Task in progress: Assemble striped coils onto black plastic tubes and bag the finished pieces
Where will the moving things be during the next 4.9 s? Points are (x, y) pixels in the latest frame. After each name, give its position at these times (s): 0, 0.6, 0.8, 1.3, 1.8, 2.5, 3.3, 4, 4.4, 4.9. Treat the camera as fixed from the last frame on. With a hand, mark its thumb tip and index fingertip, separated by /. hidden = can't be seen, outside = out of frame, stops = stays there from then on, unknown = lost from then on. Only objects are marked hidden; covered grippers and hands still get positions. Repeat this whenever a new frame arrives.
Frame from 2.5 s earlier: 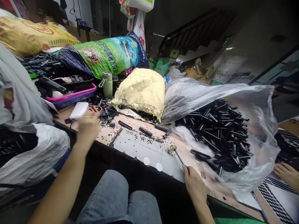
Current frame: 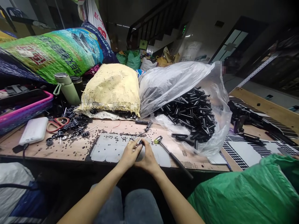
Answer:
small hammer with yellow-green head: (172, 156) (166, 149) (158, 153) (151, 148) (163, 147) (166, 149) (171, 157) stops
black plastic tube: (139, 146) (141, 148) (140, 149) (136, 142) (56, 129) hidden hidden hidden hidden hidden
black plastic tube: hidden hidden hidden hidden hidden hidden (174, 134) (161, 137) (159, 147) (145, 168)
left hand: (141, 147)/(142, 141) (134, 150)/(142, 146) (142, 155)/(144, 146) (132, 146)/(137, 140) (53, 130)/(46, 124) (136, 112)/(131, 111) (124, 134)/(123, 125) (158, 140)/(156, 142) (160, 150)/(159, 154) (134, 130)/(132, 128)
right hand: (135, 161)/(141, 139) (168, 157)/(166, 163) (162, 159)/(161, 167) (156, 154)/(155, 161) (167, 150)/(170, 155) (168, 153)/(168, 153) (178, 134)/(174, 135) (159, 142)/(153, 138) (153, 161)/(162, 137) (143, 187)/(142, 154)

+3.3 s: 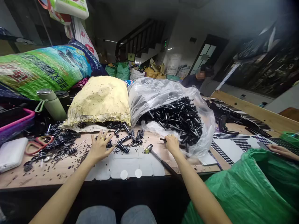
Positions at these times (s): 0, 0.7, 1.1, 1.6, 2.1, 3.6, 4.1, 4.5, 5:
black plastic tube: (164, 140) (152, 144) (149, 155) (136, 181) (137, 167) (139, 170) (138, 168) (132, 170) (136, 164)
striped coil: hidden hidden hidden (124, 138) (125, 131) (131, 158) (128, 166) (128, 172) hidden
left hand: (114, 146)/(113, 136) (149, 148)/(147, 150) (150, 159)/(150, 163) (124, 141)/(123, 139) (128, 133)/(129, 128) (132, 153)/(129, 150) (131, 151)/(135, 148) (132, 154)/(136, 158) (135, 167)/(137, 156)
right hand: (169, 140)/(165, 140) (150, 151)/(144, 146) (144, 171)/(152, 144) (135, 203)/(133, 165) (131, 186)/(138, 152) (133, 192)/(141, 154) (132, 193)/(141, 152) (127, 190)/(134, 152) (135, 172)/(140, 154)

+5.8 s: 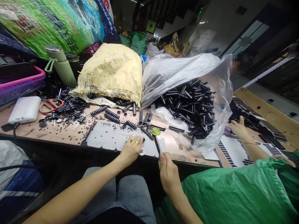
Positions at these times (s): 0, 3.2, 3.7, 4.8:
small hammer with yellow-green head: (159, 148) (176, 143) stops
black plastic tube: (158, 128) (160, 127) (144, 127) (138, 146)
right hand: (160, 156)/(157, 162) (154, 129)/(153, 125) (145, 131)/(147, 132) (135, 159)/(144, 130)

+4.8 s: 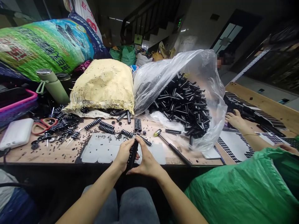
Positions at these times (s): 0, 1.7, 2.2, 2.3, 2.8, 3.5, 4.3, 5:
small hammer with yellow-green head: (172, 146) (149, 153) (163, 149) (163, 151) (168, 150) stops
black plastic tube: (134, 155) (134, 147) (4, 153) hidden hidden hidden hidden hidden
black plastic tube: (173, 131) (173, 131) (173, 131) (173, 131) (173, 132) (138, 145) (134, 154) (139, 150)
striped coil: (107, 125) (107, 125) (107, 125) (107, 125) (110, 123) (129, 142) (131, 154) hidden
left hand: (136, 140)/(139, 141) (130, 150)/(137, 142) (46, 137)/(46, 130) (81, 129)/(81, 125) (111, 123)/(107, 121) (139, 142)/(135, 142) (135, 141)/(138, 142) (139, 151)/(141, 141)
right hand: (131, 169)/(137, 138) (160, 159)/(160, 164) (171, 149)/(175, 151) (171, 149)/(175, 150) (173, 136)/(173, 135) (134, 159)/(139, 132) (128, 175)/(137, 138) (134, 159)/(140, 140)

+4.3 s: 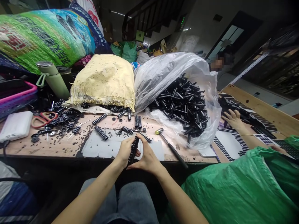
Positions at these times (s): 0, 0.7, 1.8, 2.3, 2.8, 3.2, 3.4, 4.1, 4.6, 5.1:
small hammer with yellow-green head: (171, 147) (171, 147) (137, 160) (161, 153) (164, 147) (166, 142) (173, 148) stops
black plastic tube: (135, 150) (139, 147) hidden (131, 141) outside hidden hidden hidden hidden hidden
black plastic tube: hidden hidden hidden hidden hidden hidden hidden (159, 111) (146, 134) (145, 136)
striped coil: (99, 119) (99, 119) (99, 119) (99, 119) (99, 119) (103, 115) (105, 114) (120, 145) (138, 139) (140, 144)
left hand: (137, 137)/(139, 138) (140, 148)/(141, 138) (144, 160)/(145, 146) (124, 145)/(132, 138) outside (104, 117)/(106, 114) (108, 116)/(110, 112) (128, 135)/(126, 133) (148, 132)/(143, 134) (144, 144)/(144, 145)
right hand: (129, 169)/(139, 135) (135, 155)/(141, 137) (147, 168)/(146, 174) (166, 161)/(164, 165) unknown

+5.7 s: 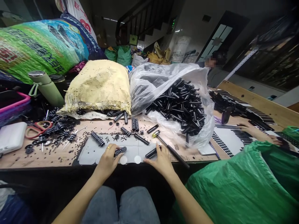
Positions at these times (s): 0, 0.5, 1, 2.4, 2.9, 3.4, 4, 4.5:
small hammer with yellow-green head: (170, 149) (170, 149) (170, 149) (167, 144) (169, 145) (161, 158) (156, 154) (156, 146)
black plastic tube: (152, 152) (152, 153) (137, 154) (139, 149) hidden hidden (132, 151) (122, 141)
striped coil: (120, 151) (124, 146) (129, 152) hidden hidden hidden hidden hidden
left hand: (121, 153)/(120, 149) (122, 137)/(126, 136) (131, 138)/(135, 136) (131, 153)/(142, 148) unknown
right hand: (146, 158)/(157, 143) (147, 163)/(156, 141) (133, 172)/(140, 139) (170, 151)/(170, 148) (170, 151)/(171, 149) (163, 167)/(161, 169) (161, 166)/(158, 166) (162, 155)/(163, 160)

